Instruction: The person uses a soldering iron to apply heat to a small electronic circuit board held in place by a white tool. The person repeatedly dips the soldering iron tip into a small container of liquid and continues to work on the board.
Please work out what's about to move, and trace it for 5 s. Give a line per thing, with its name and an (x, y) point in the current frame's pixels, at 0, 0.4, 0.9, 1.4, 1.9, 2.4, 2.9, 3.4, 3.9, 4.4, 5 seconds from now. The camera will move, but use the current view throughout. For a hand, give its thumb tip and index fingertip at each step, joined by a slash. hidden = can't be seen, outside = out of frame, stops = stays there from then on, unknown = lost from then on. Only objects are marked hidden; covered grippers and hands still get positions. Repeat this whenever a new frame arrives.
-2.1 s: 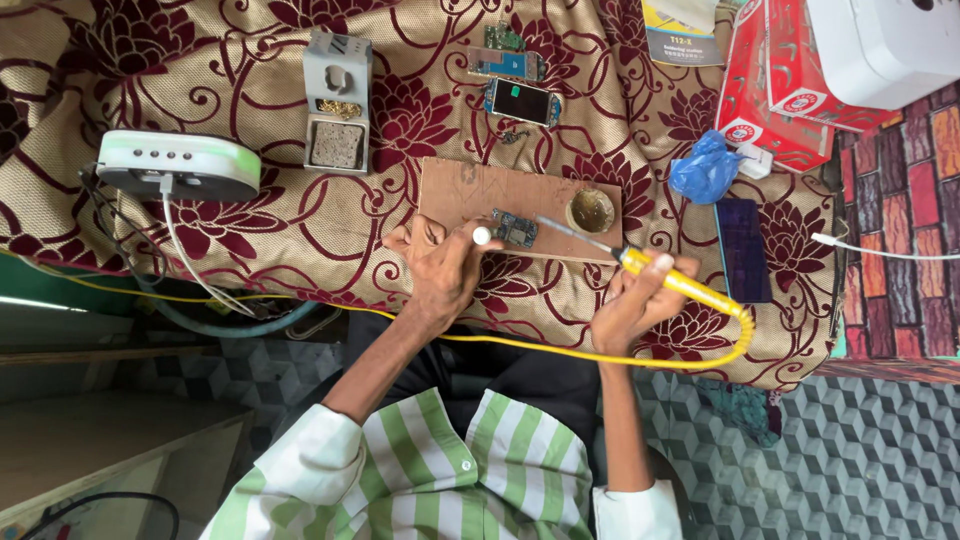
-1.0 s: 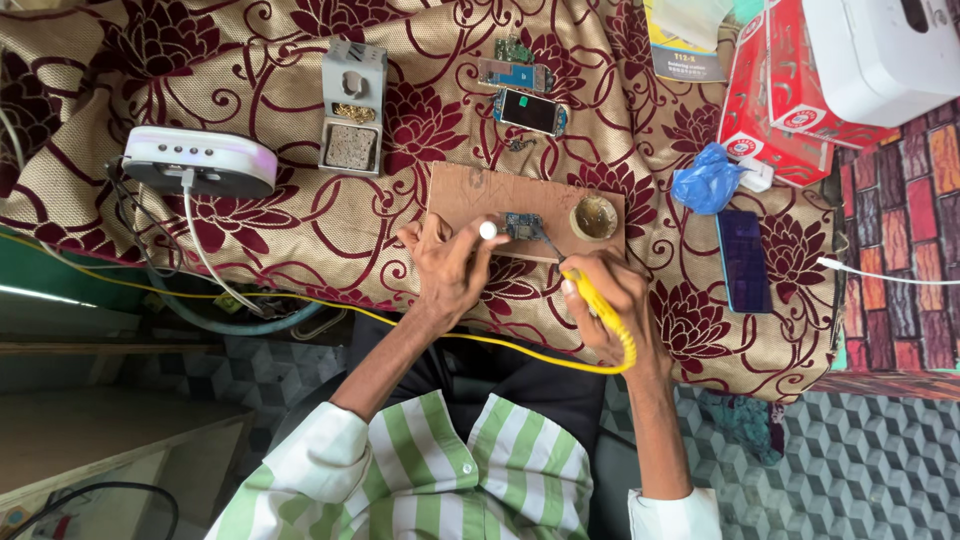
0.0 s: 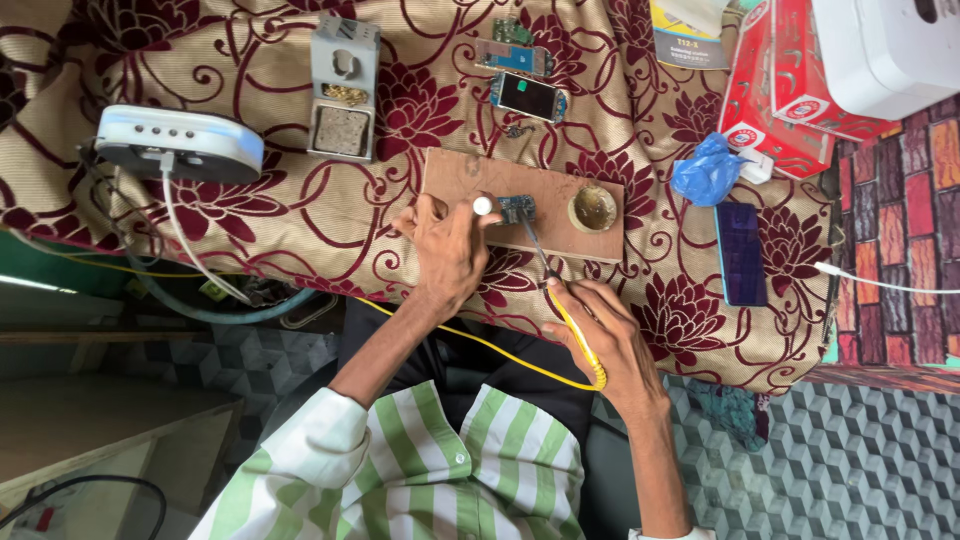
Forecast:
yellow soldering iron: (558, 300) (572, 292) (600, 295) (562, 306) (546, 305) (569, 286) (572, 278) (571, 272) (572, 206) (574, 227) (575, 289)
green screwdriver with white cap: (483, 207) (483, 217) (472, 210) (466, 207) stops
left hand: (476, 222)/(477, 218) (469, 230)/(482, 207) (469, 220)/(472, 218) (475, 213)/(474, 214) (471, 217)/(474, 218) (466, 218)/(470, 218) (461, 234)/(472, 204) (460, 239)/(468, 208) (457, 222)/(474, 208) (455, 231)/(463, 203) (458, 234)/(463, 212)
right hand: (549, 326)/(552, 277) (573, 313)/(578, 284) (602, 313)/(613, 294) (556, 328)/(579, 312) (533, 330)/(553, 313) (567, 307)/(583, 290) (602, 283)/(592, 276) (590, 265)/(594, 278) (575, 187)/(589, 199) (584, 217)/(601, 221) (574, 304)/(587, 302)

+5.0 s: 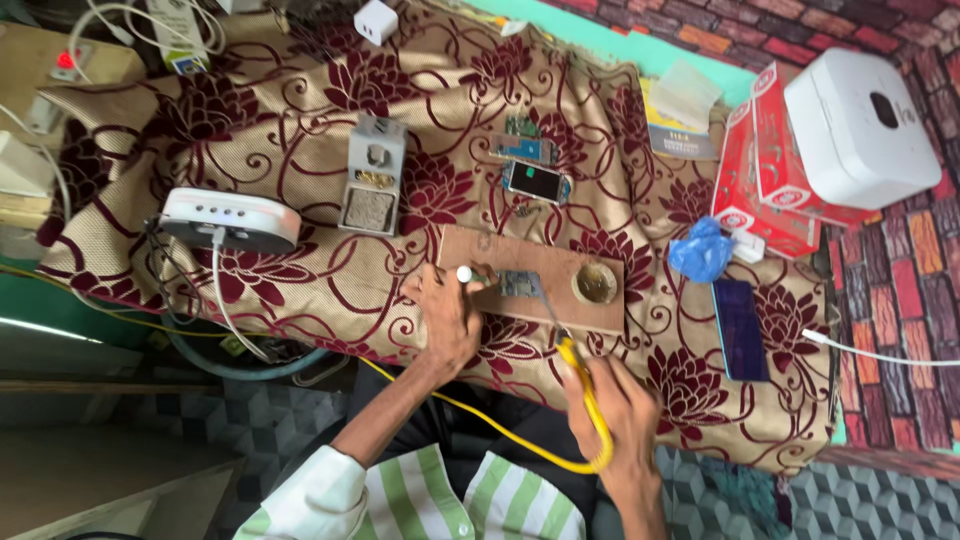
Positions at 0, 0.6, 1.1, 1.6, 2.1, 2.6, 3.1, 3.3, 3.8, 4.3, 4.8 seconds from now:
yellow soldering iron: (570, 354) (547, 365) (532, 365) (534, 372) (553, 368) (556, 365) (562, 363) (556, 367) (554, 373) stops
right hand: (569, 369)/(582, 367) (549, 384)/(553, 371) (534, 392)/(542, 363) (544, 405)/(542, 365) (558, 398)/(561, 367) (561, 391)/(564, 360) (575, 377)/(573, 353) (569, 379)/(564, 357) (566, 387)/(561, 367) (565, 387)/(559, 364) (557, 386)/(552, 365)

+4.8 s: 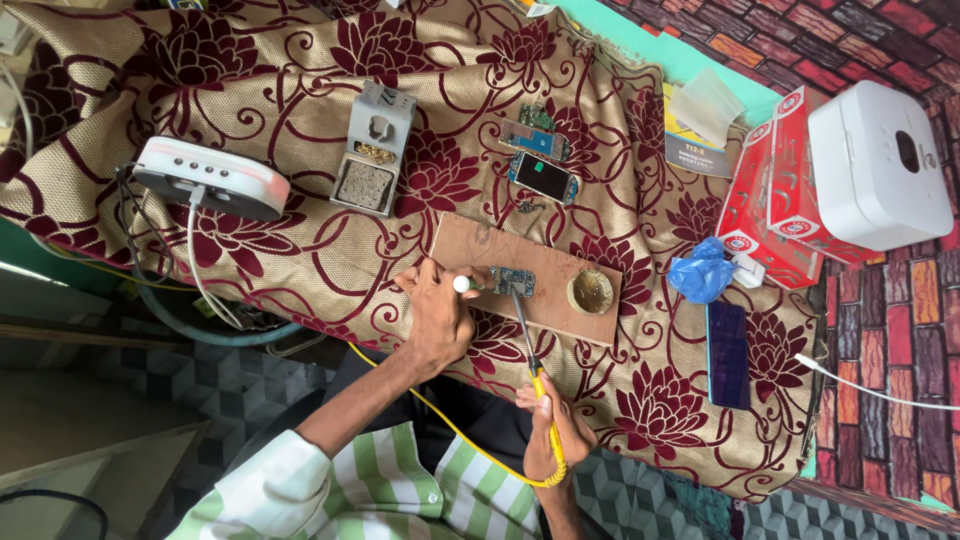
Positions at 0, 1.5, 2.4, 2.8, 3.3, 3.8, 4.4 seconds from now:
yellow soldering iron: (538, 381) (570, 381) (583, 354) (584, 352) (585, 356) (588, 352) (581, 343)
right hand: (546, 392)/(542, 369) (567, 393)/(582, 367) (611, 355)/(588, 361) (609, 353)/(589, 357) (613, 352)/(593, 354) (611, 349)/(594, 352) (597, 338)/(584, 337)

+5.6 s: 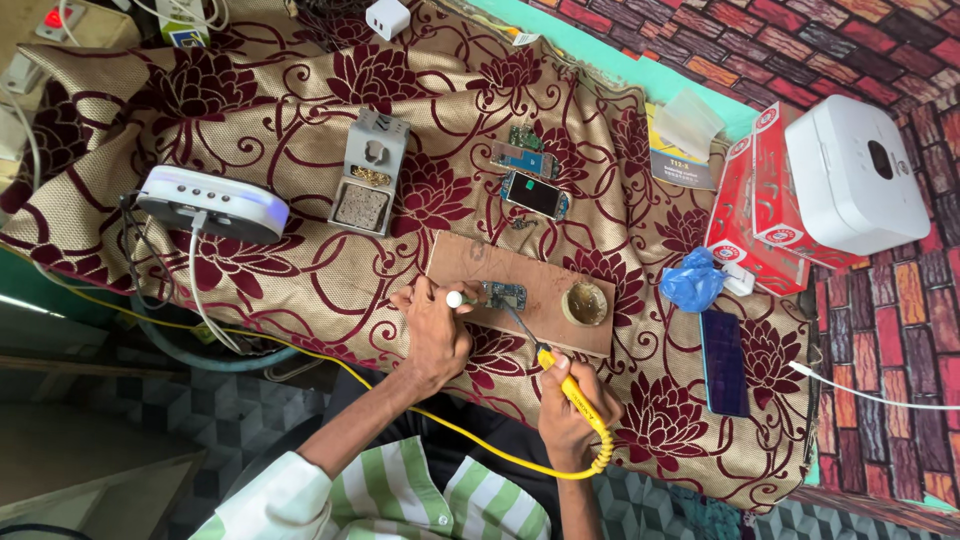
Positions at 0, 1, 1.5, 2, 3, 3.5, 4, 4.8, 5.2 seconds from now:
yellow soldering iron: (550, 363) (569, 360) (567, 358) (564, 356) (596, 365) (585, 355) (591, 358) (605, 364) (607, 363)
right hand: (558, 355)/(558, 359) (586, 356)/(575, 357) (584, 355)/(576, 353) (577, 354)/(570, 352) (617, 362)/(606, 366) (602, 350)/(590, 355) (614, 354)/(598, 360) (631, 361)/(616, 361) (627, 364)/(618, 360)

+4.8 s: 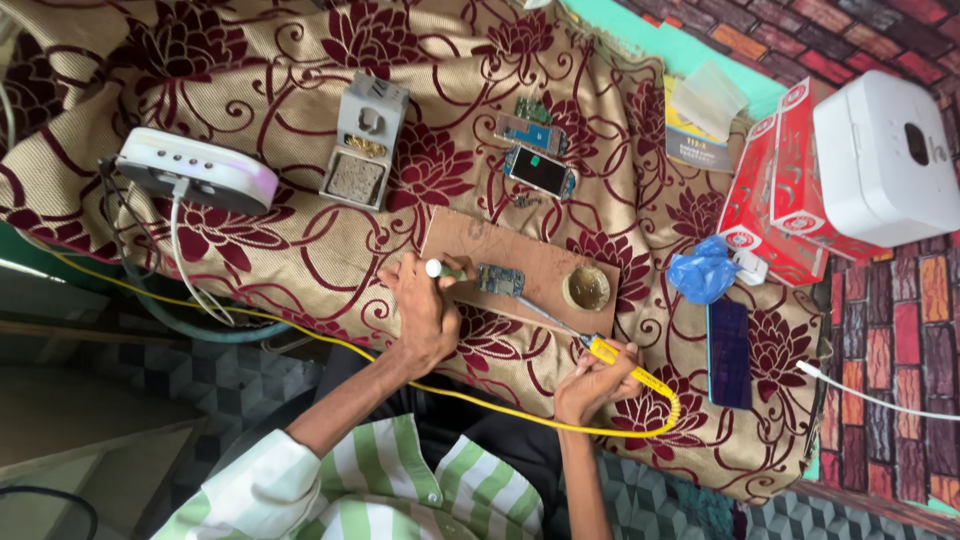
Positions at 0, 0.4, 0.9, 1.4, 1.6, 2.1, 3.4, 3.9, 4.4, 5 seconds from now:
yellow soldering iron: (603, 349) (605, 348) (602, 352) (603, 353) (606, 349) (602, 349) (559, 319) (589, 338) (577, 368) (576, 355)
right hand: (631, 349)/(615, 347) (625, 351)/(617, 345) (628, 347)/(609, 353) (630, 350)/(619, 349) (633, 350)/(617, 352) (631, 346)/(611, 350) (569, 302)/(575, 315) (607, 343)/(621, 329) (604, 371)/(593, 376) (599, 354)/(588, 365)

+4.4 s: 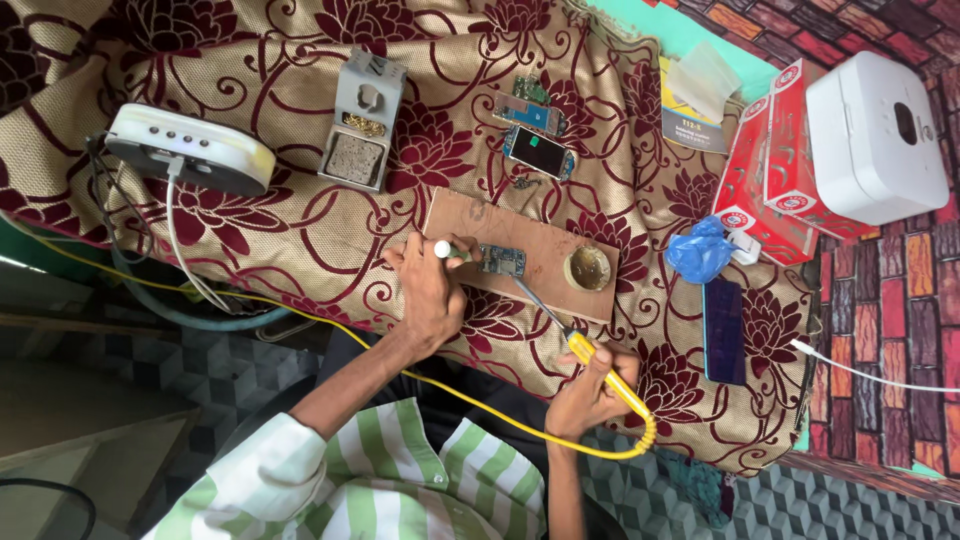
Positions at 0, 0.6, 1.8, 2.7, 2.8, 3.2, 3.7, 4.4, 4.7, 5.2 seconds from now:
yellow soldering iron: (582, 347) (582, 332) (585, 285) (683, 385) (674, 384) (633, 359) (603, 279) (595, 266) (589, 257) (580, 210)
green screwdriver with white cap: (450, 251) (453, 251) (465, 239) (474, 221) (473, 219) (483, 215) (480, 220) (481, 232) (463, 235) (463, 235)
small blue circuit board: (502, 261) (502, 261) (502, 261) (515, 251) (510, 247) (510, 245) (521, 246) (518, 253) hidden hidden
left hand: (447, 282)/(457, 250) (447, 283)/(462, 250) (431, 248)/(482, 204) (503, 296)/(500, 243) (504, 299)/(502, 246) (493, 317)/(493, 256) (500, 256)/(505, 231) (524, 211)/(533, 182) (571, 261)/(584, 222) (603, 235)/(595, 224)
right hand: (609, 348)/(597, 354) (605, 331)/(593, 343) (592, 260)/(595, 291) (713, 391)/(713, 403) (705, 395)/(709, 406) (656, 369)/(660, 376) (610, 268)/(618, 282) (600, 245)/(612, 278) (583, 244)/(604, 263) (517, 309)/(635, 265)

